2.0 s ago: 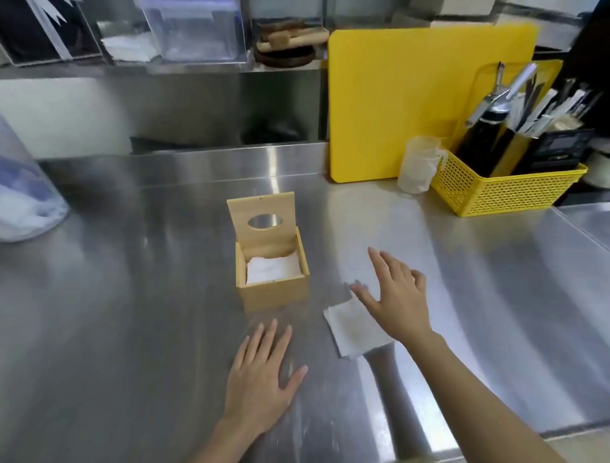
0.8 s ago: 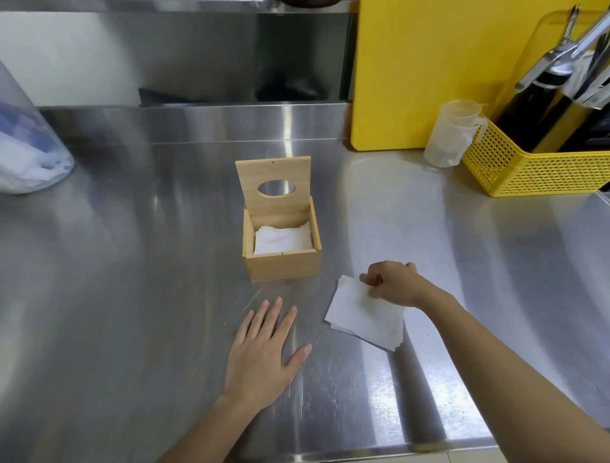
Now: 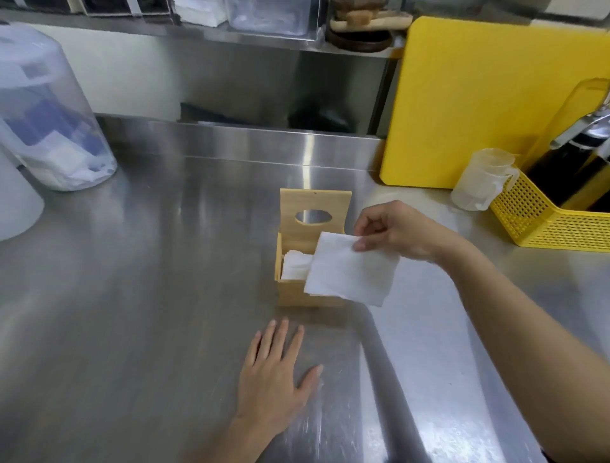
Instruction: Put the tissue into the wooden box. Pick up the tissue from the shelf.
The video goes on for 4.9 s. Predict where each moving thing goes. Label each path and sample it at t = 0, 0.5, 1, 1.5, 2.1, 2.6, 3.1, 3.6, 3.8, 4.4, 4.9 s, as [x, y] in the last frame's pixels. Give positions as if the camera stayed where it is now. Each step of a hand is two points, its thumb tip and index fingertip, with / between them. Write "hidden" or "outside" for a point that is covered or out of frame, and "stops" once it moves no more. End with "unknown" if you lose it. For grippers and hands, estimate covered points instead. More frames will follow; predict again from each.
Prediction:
thin white folded tissue: [351, 270] [313, 266] [312, 250] [312, 268] [299, 268] [299, 270] [301, 268] [299, 273] [298, 268] [313, 265] [313, 265]
left hand: [316, 370]/[297, 342] [306, 370]/[289, 343] [305, 368]/[288, 342] [306, 370]/[288, 343] [304, 368]/[287, 343] [304, 368]/[287, 343] [304, 369]/[287, 343] [304, 368]/[287, 343] [305, 369]/[288, 344] [237, 214]/[218, 189] outside
right hand: [350, 248]/[356, 242] [309, 248]/[308, 249] [317, 230]/[317, 227] [315, 249]/[313, 251] [317, 258]/[305, 248] [318, 270]/[312, 261] [324, 262]/[316, 257] [310, 276]/[285, 258] [311, 271]/[289, 244] [290, 197]/[287, 154] [205, 12]/[222, 2]

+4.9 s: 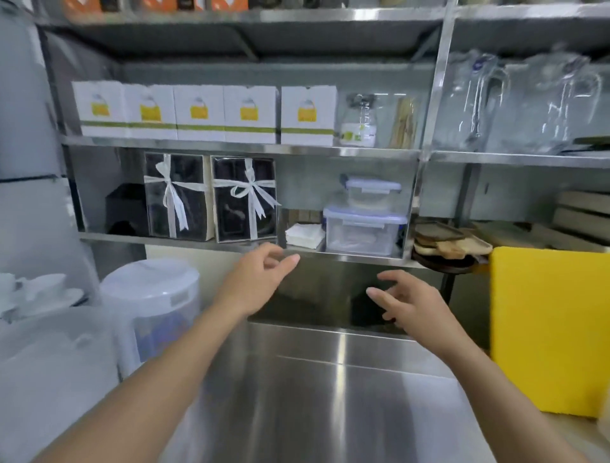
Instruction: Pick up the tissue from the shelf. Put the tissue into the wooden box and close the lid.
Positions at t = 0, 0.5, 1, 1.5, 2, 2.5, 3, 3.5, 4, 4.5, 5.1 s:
stack of white tissues: [305, 235] [305, 235] [305, 235] [304, 237] [298, 246] [297, 270] [320, 286] [397, 378] outside [495, 461] outside
left hand: [296, 256]/[286, 253] [274, 209]/[270, 223] [297, 220]/[289, 227] [298, 238]/[286, 239] [288, 235]/[284, 251] [283, 259]/[280, 264] [292, 281]/[292, 280] [363, 337]/[355, 366] outside/[401, 448] [473, 462]/[451, 440] outside
right hand: [369, 288]/[373, 273] [317, 229]/[319, 242] [316, 228]/[314, 242] [312, 239]/[314, 249] [308, 249]/[313, 252] [314, 266]/[313, 268] [347, 280]/[345, 285] [433, 367]/[437, 375] [484, 453]/[495, 449] outside outside

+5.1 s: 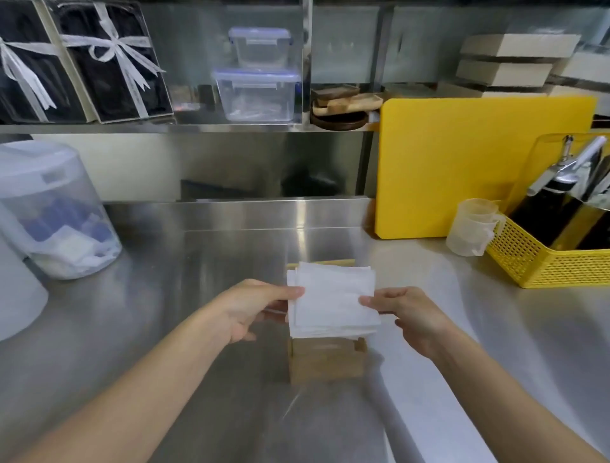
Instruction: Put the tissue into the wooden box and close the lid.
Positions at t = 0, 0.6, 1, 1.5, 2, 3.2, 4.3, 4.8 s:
stack of white tissues: [332, 300] [324, 321] [323, 323] [321, 327] [321, 332] [326, 331] [325, 325] [325, 325]
wooden box lid with oval hole: [329, 263] [329, 263] [329, 263] [329, 263] [329, 263] [329, 263] [327, 321] [326, 325]
left hand: [309, 296]/[304, 303] [292, 324]/[294, 327] [295, 329]/[287, 326] [288, 333]/[281, 329] [295, 321]/[285, 300] [293, 331]/[292, 339] [306, 341]/[304, 299] [309, 326]/[292, 291]
right hand: [357, 302]/[360, 309] [341, 313]/[351, 316] [342, 307]/[352, 308] [343, 318]/[352, 315] [350, 320]/[352, 318] [358, 322]/[353, 328] [353, 327]/[347, 293] [337, 318]/[331, 310]

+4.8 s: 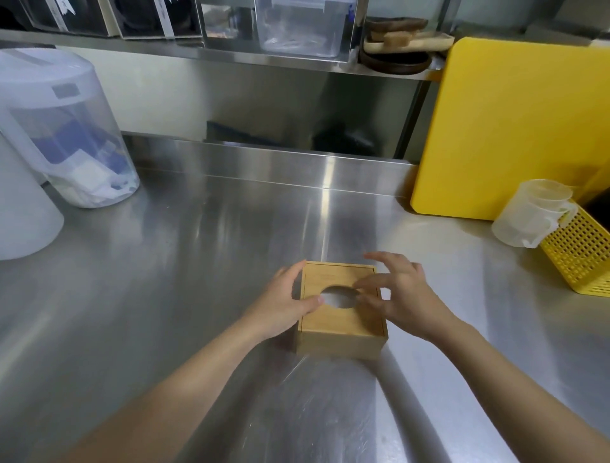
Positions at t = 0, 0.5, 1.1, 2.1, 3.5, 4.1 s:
stack of white tissues: [339, 300] hidden hidden hidden [349, 295] [351, 294]
wooden box lid with oval hole: [341, 298] [345, 311] stops
left hand: [322, 296]/[308, 255] [337, 302]/[337, 263] [338, 304]/[333, 267] [343, 308]/[338, 271] [347, 297]/[344, 295] [333, 282]/[335, 281]
right hand: [355, 293]/[350, 283] [332, 293]/[324, 267] [328, 285]/[327, 277] [341, 293]/[344, 292] [356, 296]/[355, 293] [365, 288]/[368, 289]

